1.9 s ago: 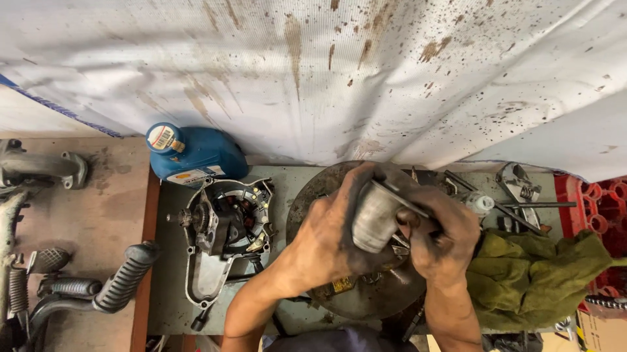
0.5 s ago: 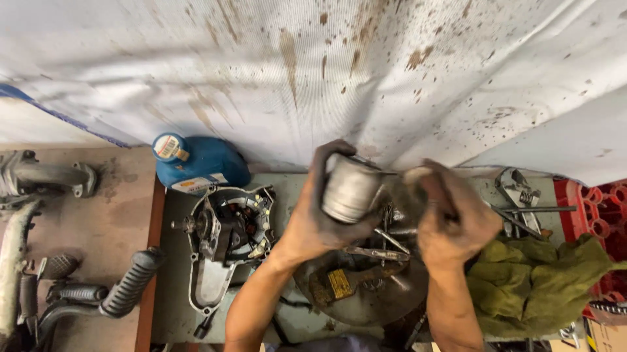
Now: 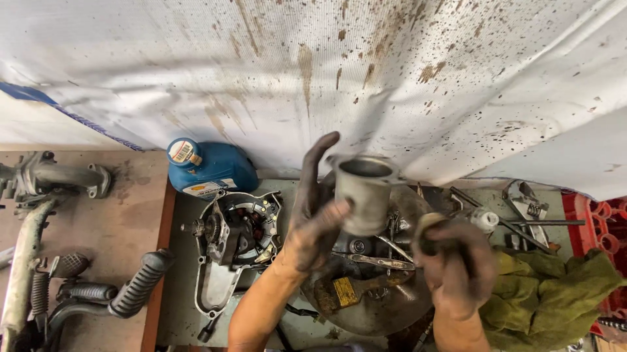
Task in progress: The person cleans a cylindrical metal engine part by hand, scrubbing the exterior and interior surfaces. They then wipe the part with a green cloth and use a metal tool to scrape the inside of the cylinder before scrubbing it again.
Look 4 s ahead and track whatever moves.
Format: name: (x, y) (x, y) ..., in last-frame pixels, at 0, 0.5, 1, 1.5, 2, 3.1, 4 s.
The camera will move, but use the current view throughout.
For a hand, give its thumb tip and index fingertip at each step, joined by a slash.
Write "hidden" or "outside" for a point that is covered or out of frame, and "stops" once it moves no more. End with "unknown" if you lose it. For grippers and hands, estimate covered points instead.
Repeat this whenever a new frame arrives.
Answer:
cylindrical flanged metal housing: (363, 196) (343, 216) (351, 213) (355, 218) (360, 219) (366, 229) (346, 208)
small dark scrubbing pad: (428, 233) (364, 242) hidden hidden hidden (421, 227) (464, 305)
left hand: (352, 206)/(337, 135) (317, 186)/(350, 168) (336, 186)/(353, 177) (347, 203)/(353, 193) (351, 206)/(357, 194) (349, 209)/(364, 194) (367, 243)/(348, 167)
right hand: (456, 252)/(436, 237) (365, 278)/(355, 262) (377, 261)/(355, 250) (376, 285)/(355, 270) (399, 254)/(395, 250) (437, 245)/(430, 235) (458, 292)/(464, 284)

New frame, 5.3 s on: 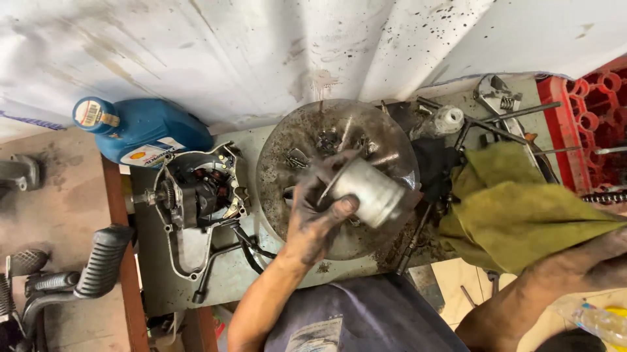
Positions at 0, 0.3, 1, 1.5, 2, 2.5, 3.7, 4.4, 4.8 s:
cylindrical flanged metal housing: (365, 193) (389, 185) (449, 219) (397, 204) (366, 227) (382, 201) (351, 198) (366, 180) (363, 204)
green cloth: (514, 210) (503, 216) (483, 190) (440, 180) (438, 186) (418, 201) (435, 181) (398, 192) (395, 205)
left hand: (349, 205)/(343, 187) (357, 178)/(383, 165) (424, 232)/(426, 209) (390, 229)/(389, 190) (335, 232)/(353, 199) (373, 227)/(374, 180) (312, 201)/(319, 152) (341, 208)/(332, 154) (332, 196)/(354, 139)
right hand: (617, 227)/(610, 208) (584, 244)/(582, 215) (429, 234)/(472, 228) (408, 203)/(431, 186) (471, 141)/(483, 132) (419, 190)/(391, 154) (455, 149)/(422, 121) (388, 195)/(405, 153) (359, 233)/(366, 170)

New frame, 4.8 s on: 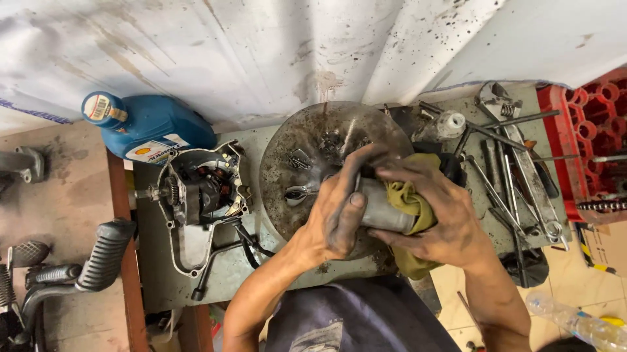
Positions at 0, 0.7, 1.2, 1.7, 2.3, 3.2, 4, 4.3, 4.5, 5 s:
cylindrical flanged metal housing: (383, 206) (389, 200) (370, 185) (380, 187) (378, 234) (346, 233) (379, 142) (364, 147) (361, 146) (355, 153)
green cloth: (413, 210) (420, 198) (426, 193) (414, 226) (429, 215) (470, 225) (528, 168) stops
left hand: (358, 195)/(380, 143) (362, 212)/(374, 140) (360, 167)/(377, 149) (376, 202)/(374, 153) (345, 289)/(357, 216) (312, 260)/(330, 205) (355, 206)/(329, 99) (373, 198)/(326, 108) (360, 194)/(332, 109) (348, 181)/(329, 134)
right hand: (374, 236)/(387, 174) (378, 221)/(403, 167) (372, 214)/(373, 186) (439, 266)/(414, 194) (463, 158)/(462, 134) (526, 173)/(547, 164) (393, 178)/(411, 105) (395, 169)/(390, 115) (384, 168)/(392, 116) (377, 182)/(387, 143)

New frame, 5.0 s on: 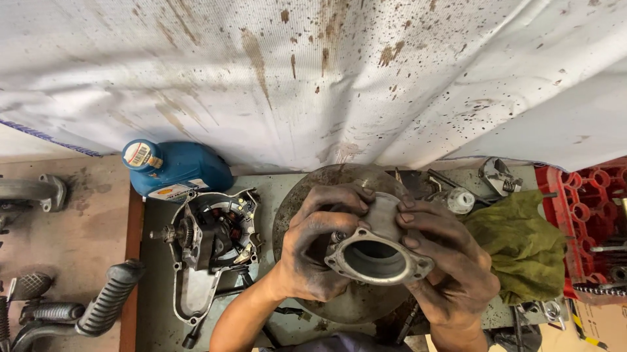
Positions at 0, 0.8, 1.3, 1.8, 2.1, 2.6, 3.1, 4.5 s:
cylindrical flanged metal housing: (379, 244) (377, 248) (383, 234) (371, 240) (367, 250) (350, 250) (278, 208) (288, 219)
left hand: (370, 264)/(360, 228) (373, 281)/(367, 207) (366, 284)/(380, 206) (336, 244)/(373, 196) (355, 256)/(372, 219) (336, 215)/(354, 218) (304, 250)/(290, 174) (299, 266)/(289, 184)
right hand: (399, 276)/(408, 238) (394, 278)/(413, 239) (395, 278)/(428, 230) (406, 257)/(417, 225) (399, 251)/(411, 235) (462, 230)/(441, 234) (405, 263)/(405, 256) (383, 233)/(373, 218)

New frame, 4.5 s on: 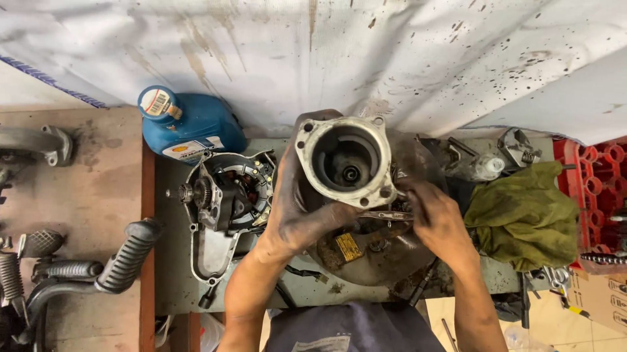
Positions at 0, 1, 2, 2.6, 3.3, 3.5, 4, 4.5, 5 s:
cylindrical flanged metal housing: (345, 164) (377, 178) (356, 155) (346, 153) (342, 153) (348, 145) (358, 161) (365, 178) (359, 181)
slim silvery brush tool: (400, 194) (513, 216) (421, 263) (392, 236) (393, 258) (407, 240) (428, 235) (404, 255) (435, 262)
left hand: (360, 213)/(344, 128) (378, 225)/(387, 152) (330, 151)/(366, 106) (339, 137)/(348, 108) (328, 137)/(332, 107) (318, 132)/(371, 123) (305, 143)/(360, 138) (333, 137)/(358, 138) (340, 146)/(363, 142)
right hand: (410, 198)/(401, 182) (516, 212)/(545, 193) (398, 254)/(423, 244) (374, 247)/(383, 229) (390, 276)/(402, 248) (404, 264)/(415, 254) (422, 239)/(433, 237) (400, 266)/(406, 251) (466, 310)/(456, 291)

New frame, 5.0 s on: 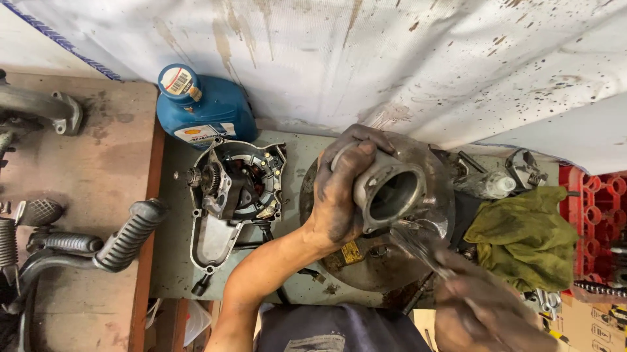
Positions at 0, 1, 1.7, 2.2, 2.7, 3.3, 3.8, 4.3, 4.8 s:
cylindrical flanged metal housing: (380, 188) (373, 180) (382, 188) (384, 187) (377, 188) (381, 189) (388, 198) (382, 195) (368, 191)
slim silvery brush tool: (446, 276) (506, 277) (450, 277) (438, 275) (471, 279) (438, 270) (449, 270) (439, 288) (461, 288)
left hand: (365, 151)/(388, 149) (357, 150)/(377, 149) (378, 161)/(389, 157) (379, 165)/(391, 160) (365, 157)/(382, 153) (376, 166)/(385, 159) (385, 169)/(394, 163) (369, 160)/(386, 158) (359, 165)/(377, 155)
right hand: (469, 326)/(462, 306) (514, 289)/(502, 244) (445, 315)/(473, 301) (454, 299)/(437, 275) (487, 319)/(507, 306) (441, 308)/(461, 293) (445, 287)/(469, 278) (422, 311)/(447, 301) (481, 323)/(494, 296)

